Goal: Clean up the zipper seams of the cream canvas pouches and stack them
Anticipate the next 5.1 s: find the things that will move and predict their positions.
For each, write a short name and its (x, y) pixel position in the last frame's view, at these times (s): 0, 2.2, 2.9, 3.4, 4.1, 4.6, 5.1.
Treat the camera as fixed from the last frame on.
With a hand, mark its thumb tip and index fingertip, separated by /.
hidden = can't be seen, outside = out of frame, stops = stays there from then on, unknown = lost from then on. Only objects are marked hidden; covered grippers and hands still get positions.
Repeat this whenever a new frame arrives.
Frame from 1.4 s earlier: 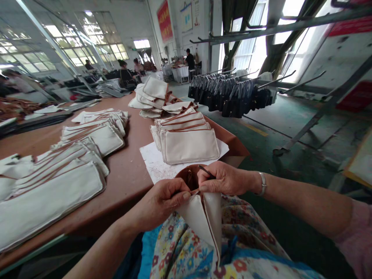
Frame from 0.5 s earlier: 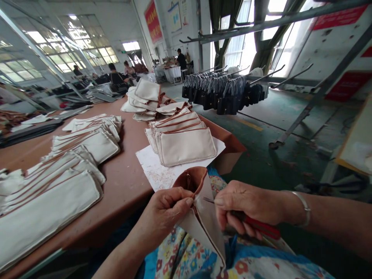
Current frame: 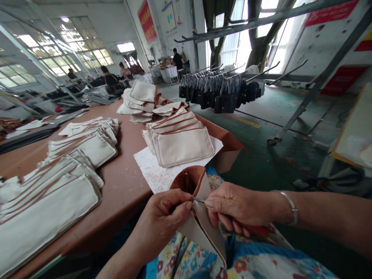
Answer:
red-handled metal awl tool: (238, 219) hidden (211, 126) (188, 142) (178, 159) (182, 175) (190, 176)
cream canvas pouch with brown zipper: (201, 217) hidden (166, 107) stops
cream canvas pouch with brown zipper: (185, 146) (185, 146) (185, 149) (180, 175) (180, 202) (178, 216) (185, 216)
left hand: (193, 203)/(196, 207) (180, 145)/(184, 140) (184, 137)/(185, 139) (155, 160)/(156, 160) (148, 183)/(146, 188) (154, 203)/(165, 195) (176, 194)/(176, 199)

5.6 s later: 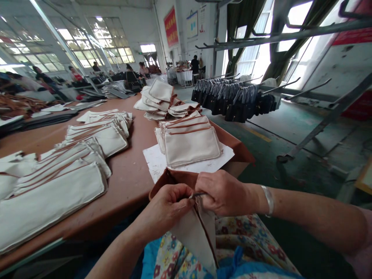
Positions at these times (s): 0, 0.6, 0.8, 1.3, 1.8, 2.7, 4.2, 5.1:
red-handled metal awl tool: (200, 195) (204, 178) (206, 180) (208, 185) (211, 191) (188, 183) (211, 176) (204, 182)
cream canvas pouch with brown zipper: (195, 221) (197, 222) (197, 224) (198, 224) (207, 226) (172, 257) (204, 220) (205, 225)
left hand: (198, 199)/(196, 207) (196, 197)/(197, 206) (195, 202)/(195, 211) (203, 201)/(197, 211) (207, 205)/(199, 218) (173, 202)/(165, 220) (199, 198)/(196, 192) (189, 193)/(191, 198)
right hand: (204, 193)/(203, 197) (201, 202)/(202, 196) (201, 198)/(201, 201) (212, 208)/(206, 208) (208, 209)/(215, 209) (176, 208)/(182, 204) (199, 192)/(200, 192) (206, 200)/(208, 199)

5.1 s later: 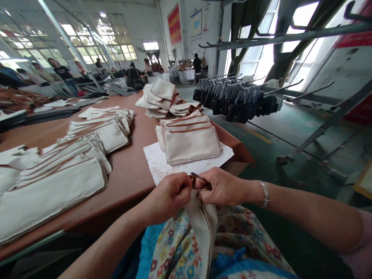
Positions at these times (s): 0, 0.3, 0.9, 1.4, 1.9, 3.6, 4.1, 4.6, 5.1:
red-handled metal awl tool: (202, 181) (205, 174) (212, 183) (220, 193) (210, 181) (199, 104) (225, 131) (220, 138) (213, 149)
cream canvas pouch with brown zipper: (202, 221) (202, 221) (203, 224) (202, 223) (199, 222) (181, 103) (184, 105) stops
cream canvas pouch with brown zipper: (192, 145) (192, 145) (192, 145) (192, 145) (192, 145) (192, 145) (194, 147) (170, 178) (184, 201)
left hand: (187, 190)/(189, 196) (194, 190)/(193, 194) (200, 197)/(196, 201) (204, 193)/(197, 202) (201, 198)/(195, 204) (191, 134)/(192, 132) (192, 137)/(194, 139) (156, 158)/(155, 154) (162, 171)/(164, 175)
right hand: (204, 198)/(205, 197) (200, 192)/(200, 192) (207, 197)/(202, 200) (217, 195)/(209, 194) (204, 197)/(210, 199) (191, 92)/(192, 93) (218, 118)/(217, 118) (196, 135)/(196, 132) unknown

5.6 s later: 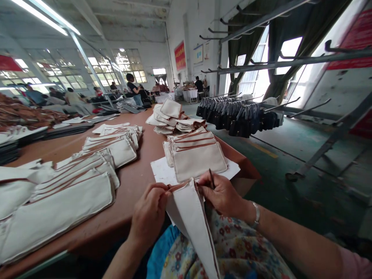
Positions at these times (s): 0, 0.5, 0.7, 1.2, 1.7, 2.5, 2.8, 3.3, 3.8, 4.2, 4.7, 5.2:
red-handled metal awl tool: (212, 181) (205, 200) (208, 193) (208, 188) (215, 203) (212, 193) (216, 191) (207, 178) (223, 178) (217, 190) (222, 191) (218, 189)
cream canvas pouch with brown zipper: (193, 223) (198, 242) (200, 241) (206, 240) (204, 240) (205, 243) (209, 240) (174, 243) (195, 237) (207, 242) (210, 240) (211, 238)
left hand: (168, 192)/(169, 196) (201, 210)/(198, 212) (199, 208)/(199, 213) (197, 206)/(195, 218) (196, 196)/(202, 213) (205, 210)/(199, 220) (198, 212)/(196, 220) (198, 201)/(197, 208) (173, 242)/(180, 229) (210, 229)/(208, 219) (213, 212)/(208, 212) (212, 207)/(211, 211)
right hand: (198, 188)/(200, 188) (200, 206)/(202, 208) (202, 201)/(207, 206) (200, 207)/(203, 204) (208, 208)/(206, 213) (206, 213)/(211, 215) (206, 213)/(210, 215) (200, 199)/(190, 184) (212, 191)/(215, 191) (208, 202)/(202, 196) (211, 203)/(214, 207) (212, 204)/(216, 201)

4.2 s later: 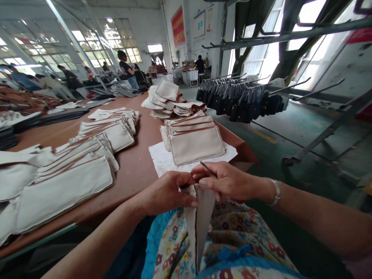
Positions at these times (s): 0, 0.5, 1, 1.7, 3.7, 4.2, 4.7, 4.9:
red-handled metal awl tool: (210, 172) (215, 174) (212, 172) hidden (198, 86) (220, 130) (219, 141) (219, 147)
cream canvas pouch with brown zipper: (199, 219) (202, 217) (203, 215) (206, 219) (176, 92) (185, 105) stops
cream canvas pouch with brown zipper: (196, 145) (196, 145) (196, 145) (196, 145) (196, 145) (198, 148) (202, 157) (186, 177)
left hand: (201, 207)/(200, 199) (205, 192)/(200, 193) (205, 188)/(204, 191) (208, 182)/(205, 195) (207, 149)/(209, 148) (199, 137)/(198, 135) (198, 150)/(199, 153) (187, 156)/(187, 163)
right hand: (201, 183)/(195, 179) (204, 184)/(206, 188) (205, 186)/(209, 183) (218, 192)/(208, 191) (189, 73)/(189, 75) (215, 118)/(215, 118) (209, 132)/(209, 132) (211, 133)/(211, 131)

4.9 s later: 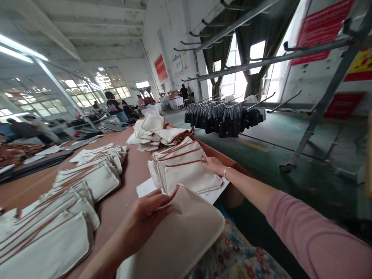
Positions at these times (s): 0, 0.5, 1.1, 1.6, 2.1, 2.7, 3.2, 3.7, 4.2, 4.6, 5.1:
red-handled metal awl tool: (210, 182) (210, 224) (192, 225) (189, 226) (189, 231) (190, 237) (197, 233) (193, 193) (208, 211) (196, 215) (199, 222)
cream canvas pouch with brown zipper: (177, 232) outside outside outside outside outside outside outside outside outside outside
left hand: (174, 207)/(175, 214) (139, 261)/(150, 252) (180, 277)/outside (177, 259)/outside (167, 244)/(174, 276) (176, 276)/outside (173, 275)/outside (172, 257)/(169, 269) outside outside (183, 259)/(182, 268)
right hand: (201, 162)/(201, 159) (191, 235)/(181, 230) (185, 255)/(183, 257) (180, 261)/(180, 254) (186, 274)/outside (180, 273)/(192, 276) (183, 273)/(191, 271) (178, 237)/(170, 213) (188, 226)/(192, 218) (189, 250)/(177, 236) (188, 244)/(191, 247)

